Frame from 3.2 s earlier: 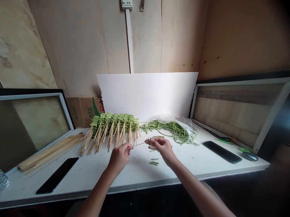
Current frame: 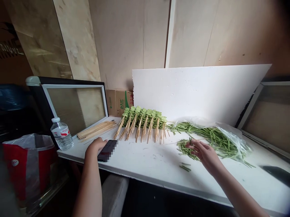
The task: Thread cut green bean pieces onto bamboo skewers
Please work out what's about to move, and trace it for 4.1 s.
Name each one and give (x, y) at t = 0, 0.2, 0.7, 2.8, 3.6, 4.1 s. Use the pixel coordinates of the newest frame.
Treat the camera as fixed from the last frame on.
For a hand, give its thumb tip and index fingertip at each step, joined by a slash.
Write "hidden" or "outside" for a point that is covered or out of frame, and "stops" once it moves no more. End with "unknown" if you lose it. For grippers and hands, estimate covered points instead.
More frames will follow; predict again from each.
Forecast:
bamboo skewer with bean pieces: (179, 142) (178, 144) (176, 146) (170, 140) (175, 142) (175, 142)
cut green bean piece: (186, 168) (186, 168) (186, 168) (188, 146) (199, 140) (197, 141)
left hand: (110, 139)/(105, 142) (117, 128)/(116, 133) (172, 153)/(170, 151) (159, 142)/(163, 145) (164, 143)/(165, 145) (163, 143)/(165, 145)
right hand: (192, 139)/(189, 142) (191, 140)/(189, 143) (182, 145)/(181, 145) (187, 149)/(186, 147) (202, 140)/(196, 138) (198, 141)/(195, 140)

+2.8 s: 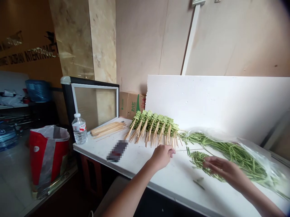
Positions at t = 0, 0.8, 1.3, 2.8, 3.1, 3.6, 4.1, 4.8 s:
bamboo skewer with bean pieces: (186, 150) (192, 153) (192, 154) (189, 153) stops
cut green bean piece: (206, 160) (222, 155) (219, 157) (219, 158) (217, 157) (215, 156) (215, 156) (209, 156)
left hand: (173, 151)/(177, 154) (179, 152)/(180, 155) (178, 153)/(180, 155) (172, 152)/(177, 155) (170, 151)/(176, 154) (169, 151)/(176, 154) (168, 152)/(176, 154) (165, 152)/(175, 154)
right hand: (206, 163)/(204, 161) (225, 156)/(218, 152) (221, 157)/(216, 154) (220, 157)/(215, 156) (218, 157)/(213, 155) (216, 157)/(212, 155) (215, 158)/(211, 155) (213, 157)/(207, 156)

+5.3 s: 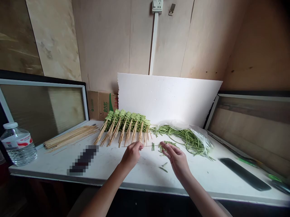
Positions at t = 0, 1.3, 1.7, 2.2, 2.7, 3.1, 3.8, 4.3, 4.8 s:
cut green bean piece: (164, 143) (162, 146) (161, 148) (161, 147) (161, 146) stops
cut green bean piece: (164, 164) (164, 164) (164, 164) (164, 164) (164, 164) (165, 165) (174, 140) stops
left hand: (134, 150)/(143, 149) (134, 148)/(143, 148) (135, 149)/(144, 149) (137, 150)/(145, 150) (138, 148)/(144, 150) stops
right hand: (166, 145)/(165, 145) (166, 146)/(165, 147) (163, 148)/(161, 147) (162, 149)/(161, 146) (159, 150)/(159, 149) (165, 165)/(165, 164) (176, 141)/(171, 141) stops

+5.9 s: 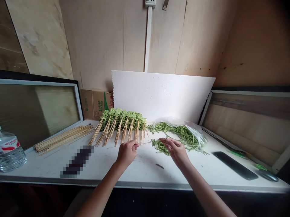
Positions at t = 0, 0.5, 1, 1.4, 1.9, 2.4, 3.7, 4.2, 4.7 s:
cut green bean piece: (166, 139) (159, 144) (163, 138) (168, 135) (168, 135) (167, 136) (167, 138) (158, 143) (154, 140)
right hand: (167, 139)/(165, 139) (160, 144)/(159, 144) (164, 140)/(161, 141) (169, 136)/(167, 136) (170, 137)/(167, 137) (169, 137)/(165, 138) (168, 138)/(164, 139) (160, 143)/(157, 145) (160, 167)/(161, 166)

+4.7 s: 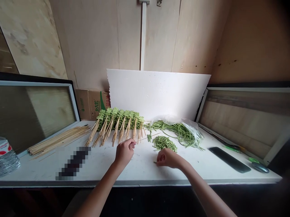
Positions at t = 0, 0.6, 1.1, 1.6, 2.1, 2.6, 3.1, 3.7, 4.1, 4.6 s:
bamboo skewer with bean pieces: (146, 139) (148, 139) (149, 140) (149, 140) (148, 142) (148, 142) (149, 140) (149, 141) stops
cut green bean piece: (156, 163) (165, 134) (165, 134) (165, 135) (164, 135) (164, 136) (165, 134) (164, 135) (164, 136) (159, 137)
left hand: (131, 144)/(135, 145) (133, 144)/(137, 145) (134, 145)/(138, 146) (134, 146)/(138, 147) (131, 147)/(137, 147) (129, 149)/(137, 147) (130, 147)/(137, 145) (130, 150)/(138, 146) (132, 151)/(140, 148) (134, 150)/(142, 146)
right hand: (157, 165)/(158, 164) (166, 136)/(164, 139) (167, 134)/(162, 136) (166, 135)/(163, 136) (165, 136)/(163, 137) (165, 136)/(163, 138) (166, 134)/(163, 135) (166, 135)/(162, 136) (167, 135)/(163, 136) (161, 138)/(159, 139)

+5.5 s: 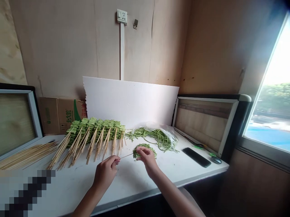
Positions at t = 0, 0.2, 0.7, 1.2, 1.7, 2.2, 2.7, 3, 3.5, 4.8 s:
bamboo skewer with bean pieces: (130, 155) (132, 154) (123, 151) (117, 166) (113, 172) stops
cut green bean piece: (137, 152) (137, 152) (128, 150) (122, 166) (120, 171) (120, 171) (120, 171) (120, 171) (120, 171) hidden
long green bean: hidden hidden hidden (166, 137) (163, 131) (154, 119) (118, 153) (117, 149) (121, 155) (121, 160)
left hand: (114, 162)/(120, 161) (114, 162)/(120, 161) (110, 157)/(111, 159) (105, 167)/(104, 169) (104, 170)/(103, 171) (102, 172)/(100, 171) (119, 157)/(120, 148) (112, 152)/(116, 150) (114, 156)/(119, 156) (123, 160)/(127, 163)
right hand: (137, 149)/(137, 149) (138, 149)/(137, 149) (143, 146)/(143, 139) (162, 137)/(164, 137) (163, 131)/(162, 132) (155, 119)/(155, 119) (122, 150)/(124, 149) (123, 152)/(126, 146) (128, 157)/(127, 156) (126, 160)/(127, 162)

